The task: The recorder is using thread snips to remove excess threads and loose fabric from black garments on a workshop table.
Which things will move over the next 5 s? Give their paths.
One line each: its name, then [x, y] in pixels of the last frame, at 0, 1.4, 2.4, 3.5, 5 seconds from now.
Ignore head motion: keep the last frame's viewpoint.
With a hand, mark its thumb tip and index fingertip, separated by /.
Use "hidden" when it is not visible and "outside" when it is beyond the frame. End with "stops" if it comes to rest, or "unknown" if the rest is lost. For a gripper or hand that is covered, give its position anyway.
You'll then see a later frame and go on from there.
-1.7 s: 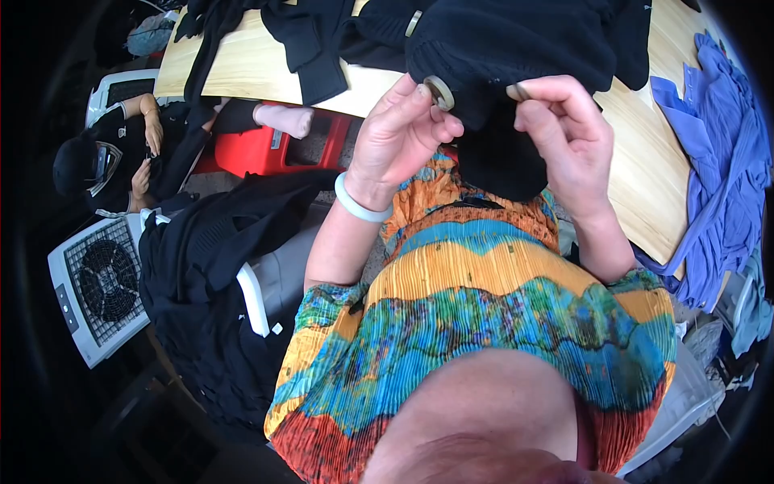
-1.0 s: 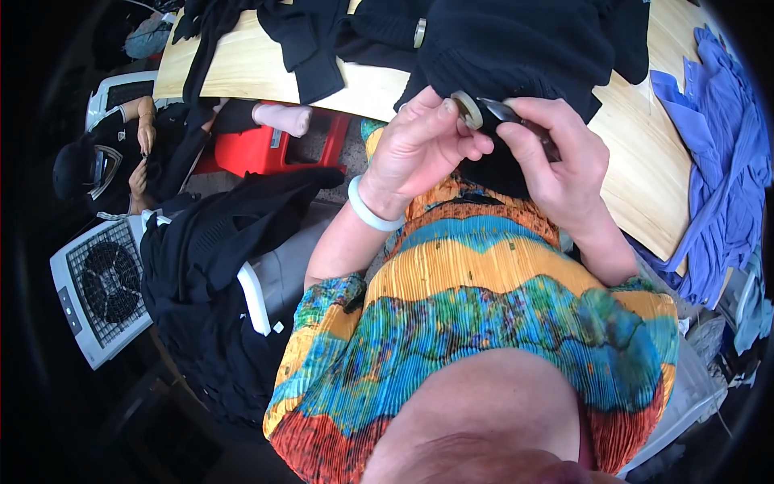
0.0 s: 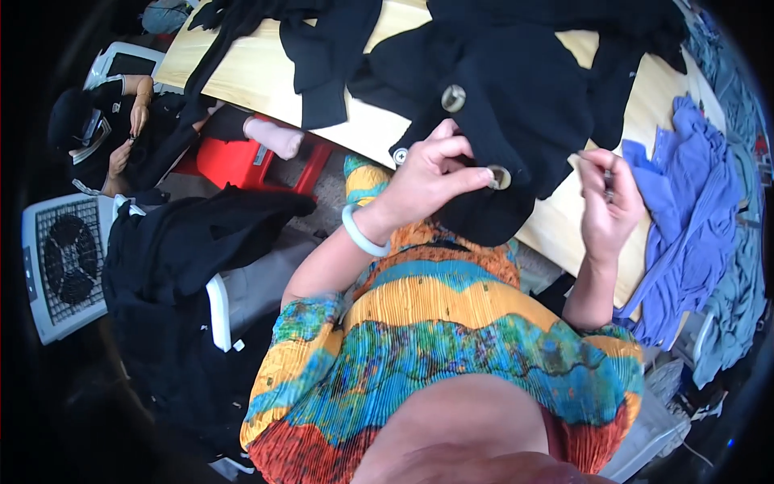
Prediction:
black buttoned cardigan: [508, 109] [493, 87] [636, 104] [298, 19] [306, 6]
metal thread snips: [607, 181] hidden hidden [539, 60] [431, 70]
left hand: [487, 180]/[485, 170] [387, 77]/[379, 69] [573, 235]/[496, 13] outside [189, 426]/[188, 440]
right hand: [577, 165]/[580, 153] [546, 100]/[553, 90] unknown

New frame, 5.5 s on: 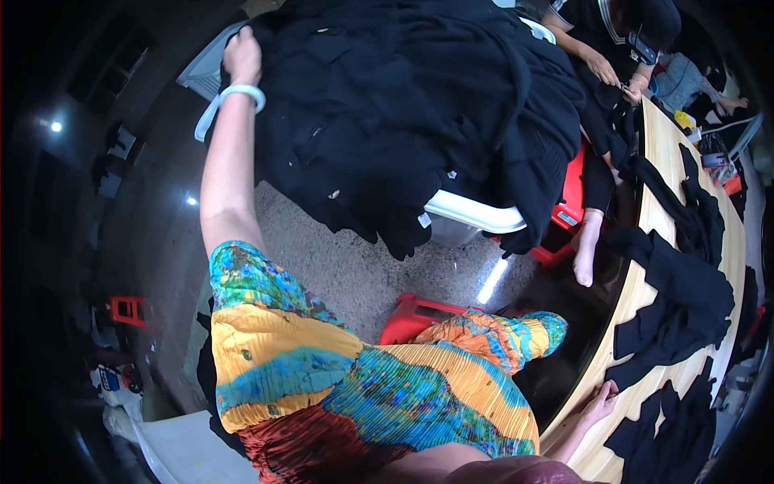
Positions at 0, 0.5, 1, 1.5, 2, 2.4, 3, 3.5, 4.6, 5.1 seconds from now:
black buttoned cardigan: [351, 79] [397, 90] [467, 216] [587, 244] [627, 409] outside [610, 469] [584, 427] hidden outside
metal thread snips: [625, 367] [640, 318] [550, 213] [676, 309] [664, 438] outside hidden [599, 456] hidden hidden
left hand: [247, 29]/[254, 38] [563, 55]/[547, 57] [683, 120]/[683, 115] [495, 254]/[495, 201] [646, 335]/[661, 318] outside [674, 408]/[668, 422] [654, 379]/[651, 390] unknown
right hand: [609, 381]/[608, 382] [624, 306]/[624, 300] [519, 197]/[530, 198] [713, 272]/[712, 270] unknown

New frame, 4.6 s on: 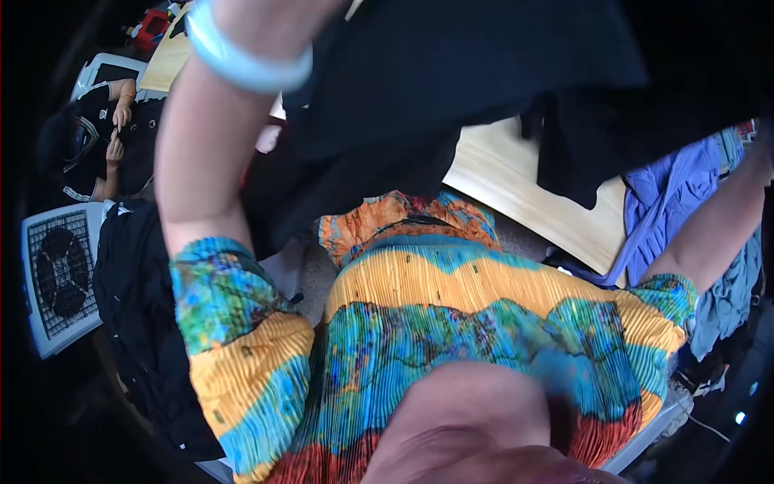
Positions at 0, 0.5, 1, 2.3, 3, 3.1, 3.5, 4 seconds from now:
black buttoned cardigan: hidden [554, 75] [469, 101] [454, 99] [475, 102] [477, 100] [443, 113] [449, 108]
metal thread snips: hidden hidden [523, 86] [432, 152] [393, 118] [389, 122] [435, 69] [439, 76]

